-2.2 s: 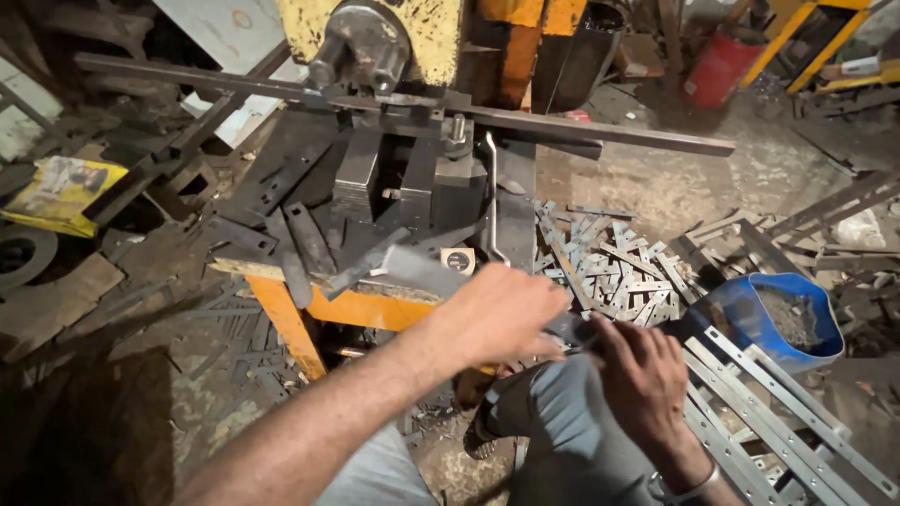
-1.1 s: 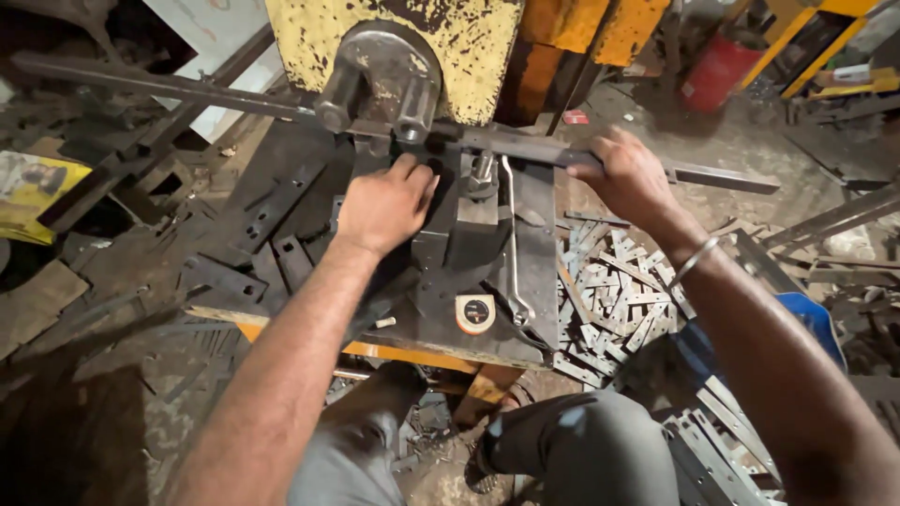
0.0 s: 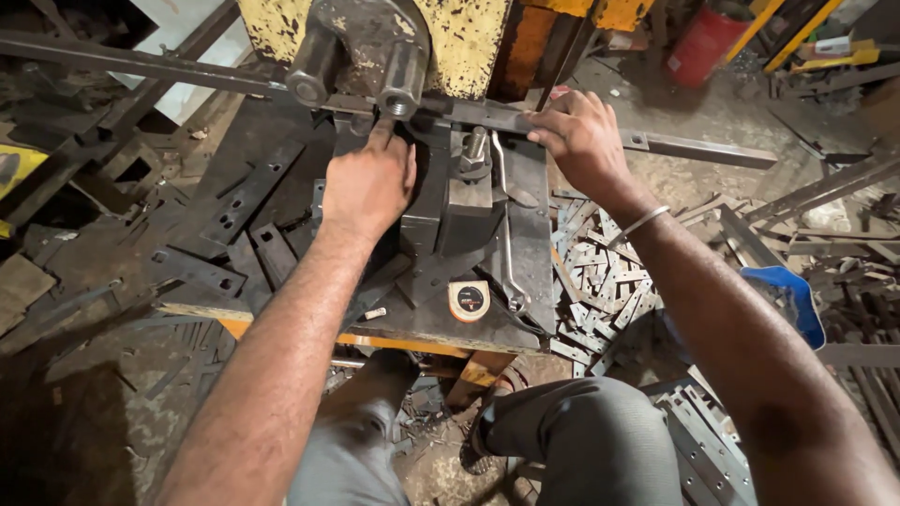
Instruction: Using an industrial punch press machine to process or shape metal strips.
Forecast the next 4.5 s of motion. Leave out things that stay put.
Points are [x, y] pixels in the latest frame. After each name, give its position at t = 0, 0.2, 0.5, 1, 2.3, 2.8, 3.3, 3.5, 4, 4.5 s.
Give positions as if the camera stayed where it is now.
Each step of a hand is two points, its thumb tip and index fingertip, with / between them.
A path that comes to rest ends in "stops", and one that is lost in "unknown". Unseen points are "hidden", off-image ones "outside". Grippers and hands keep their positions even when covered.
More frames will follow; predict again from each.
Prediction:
flat metal strip with punched holes: [485, 118] [485, 119] [486, 120] [478, 115] [511, 130] [544, 149] [511, 130] [489, 127] [475, 126] [465, 122]
right hand: [530, 136]/[528, 118] [530, 137]/[527, 119] [531, 136]/[529, 119] [525, 132]/[527, 118] [616, 151]/[600, 141] [608, 206]/[607, 183] [566, 163]/[565, 139] [545, 154]/[558, 127] [526, 146]/[538, 120] [520, 141]/[526, 118]

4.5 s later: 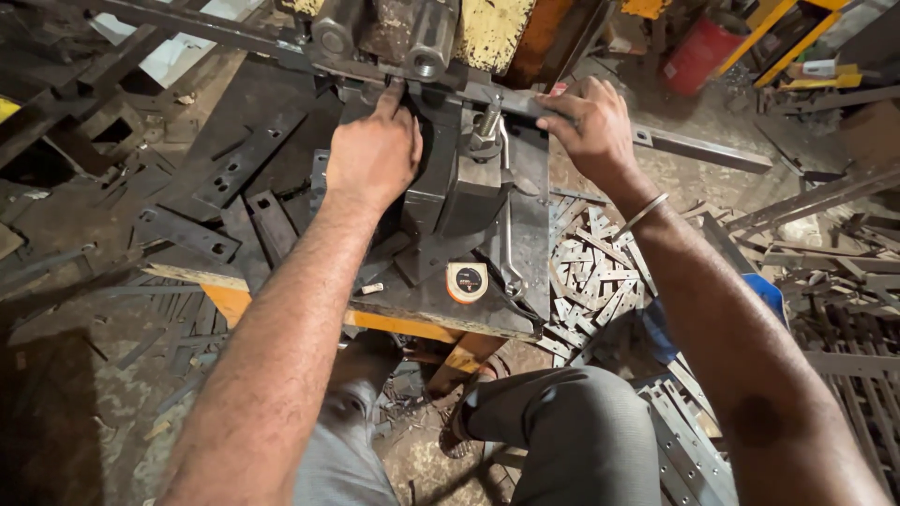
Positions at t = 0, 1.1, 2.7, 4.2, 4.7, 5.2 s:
flat metal strip with punched holes: [485, 96] [484, 97] [707, 334] [734, 488] [709, 483] [709, 483]
flat metal strip with punched holes: hidden hidden hidden [784, 455] [744, 444] [763, 349]
left hand: [416, 127]/[398, 125] [419, 119]/[400, 132] [368, 134]/[354, 152] unknown
right hand: [537, 122]/[545, 100] [536, 123]/[541, 100] [767, 396]/[789, 386] outside/[745, 488] [743, 445]/[751, 444] [767, 382]/[762, 365]

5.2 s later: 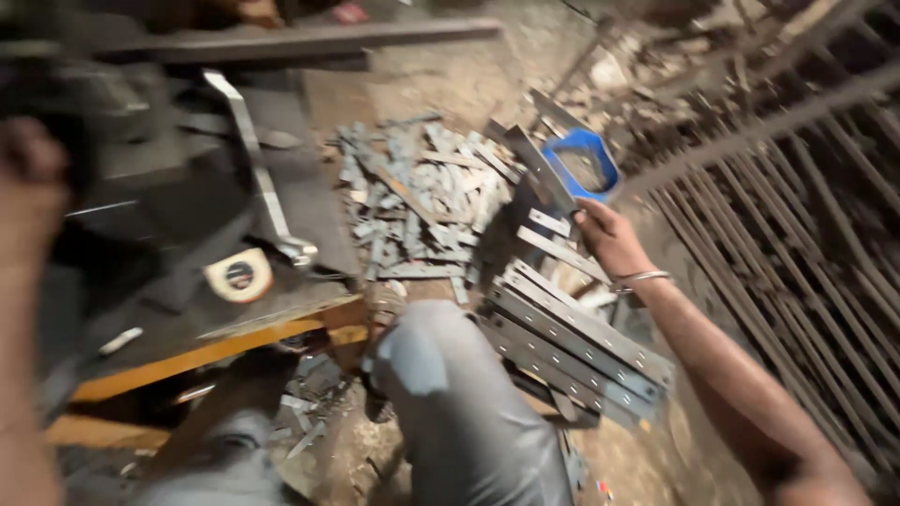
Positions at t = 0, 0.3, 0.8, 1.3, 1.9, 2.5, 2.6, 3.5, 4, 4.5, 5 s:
flat metal strip with punched holes: [560, 191] [400, 112] [204, 66] [128, 54] [126, 56] [130, 60] [135, 56] [131, 55] [133, 56] [126, 58] [137, 61]
right hand: [575, 218]/[569, 206] [441, 153]/[431, 109] [278, 93]/[262, 59] [217, 80]/[206, 40] [217, 74]/[223, 39] [217, 75]/[217, 40] [220, 64]/[220, 31] [221, 71]/[220, 43] [216, 66]/[202, 36] [217, 68]/[207, 43] [211, 68]/[199, 41]

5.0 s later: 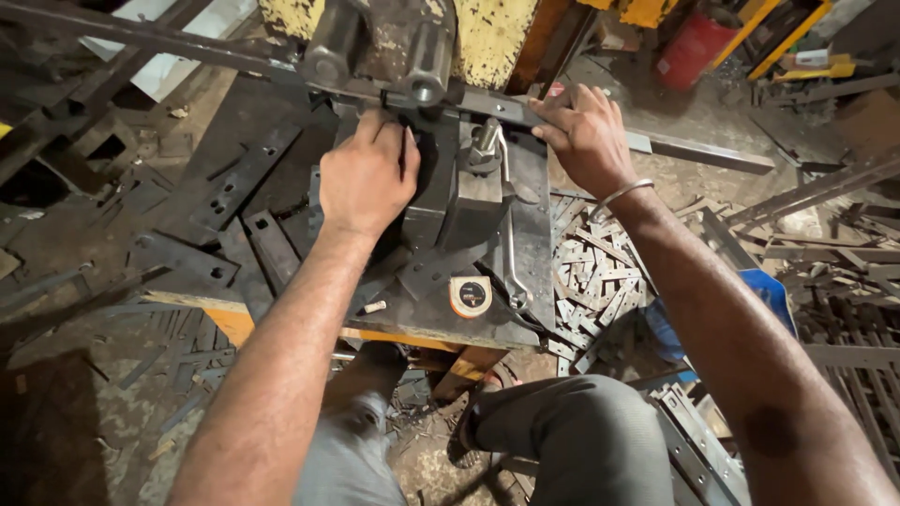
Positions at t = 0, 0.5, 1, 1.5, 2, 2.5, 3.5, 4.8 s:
flat metal strip with punched holes: [487, 107] [486, 99] [489, 102] [515, 110] [601, 171] [552, 127] [496, 105] [496, 104]
right hand: [535, 129]/[534, 105] [536, 126]/[536, 103] [536, 131]/[537, 103] [590, 130]/[572, 117] [644, 209]/[645, 187] [601, 172]/[604, 134] [548, 133]/[547, 104] [543, 127]/[543, 101]

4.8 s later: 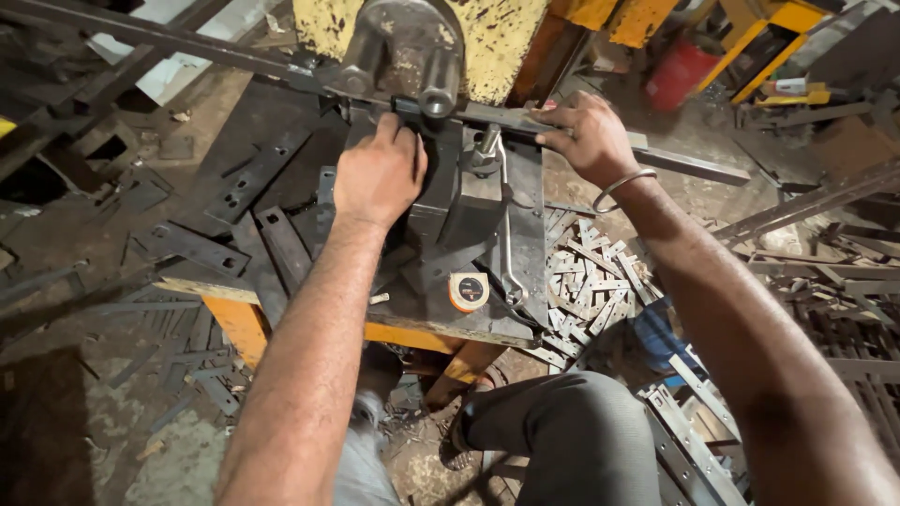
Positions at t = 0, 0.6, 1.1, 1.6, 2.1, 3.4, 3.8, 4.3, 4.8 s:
flat metal strip with punched holes: [495, 118] [507, 120] [690, 332] [636, 421] [632, 431] [550, 361] [549, 348] [572, 168] [541, 134]
left hand: [421, 140]/[404, 148] [421, 137]/[401, 148] [404, 147]/[391, 146] [565, 385]/[558, 378] [572, 399]/[570, 405] [468, 365]/[483, 348] [454, 329]/[475, 319] [431, 158]/[410, 150] [416, 138]/[401, 135]
right hand: [538, 139]/[538, 116] [568, 153]/[580, 116] [726, 386]/[749, 367] [671, 472]/[706, 449] [669, 486]/[707, 461] [553, 430]/[540, 396] [592, 359]/[608, 313] [625, 230]/[638, 203] [600, 170]/[606, 148]

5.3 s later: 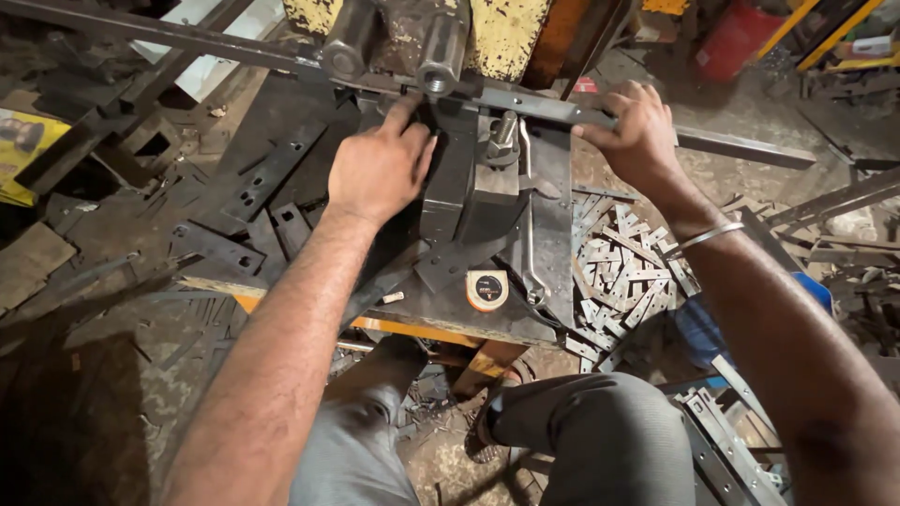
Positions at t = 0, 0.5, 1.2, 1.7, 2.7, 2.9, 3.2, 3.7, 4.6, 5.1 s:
flat metal strip with punched holes: [523, 105] [504, 104] [499, 104] [498, 102] [506, 103] [506, 101] [533, 114] [559, 132] [506, 107] [501, 108]
left hand: [434, 145]/[415, 142] [429, 145]/[407, 144] [427, 146]/[407, 147] [428, 149]/[402, 160] [432, 147]/[399, 158] [432, 147]/[399, 158] [432, 146]/[399, 154] [434, 149]/[397, 157] [430, 149]/[404, 147] [432, 151]/[402, 143]
right hand: [575, 132]/[589, 104] [565, 131]/[572, 106] [558, 129]/[568, 107] [559, 126]/[568, 104] [555, 131]/[565, 97] [559, 131]/[562, 96] [605, 133]/[595, 121] [616, 178]/[619, 152] [555, 137]/[566, 105] [552, 129]/[553, 109]

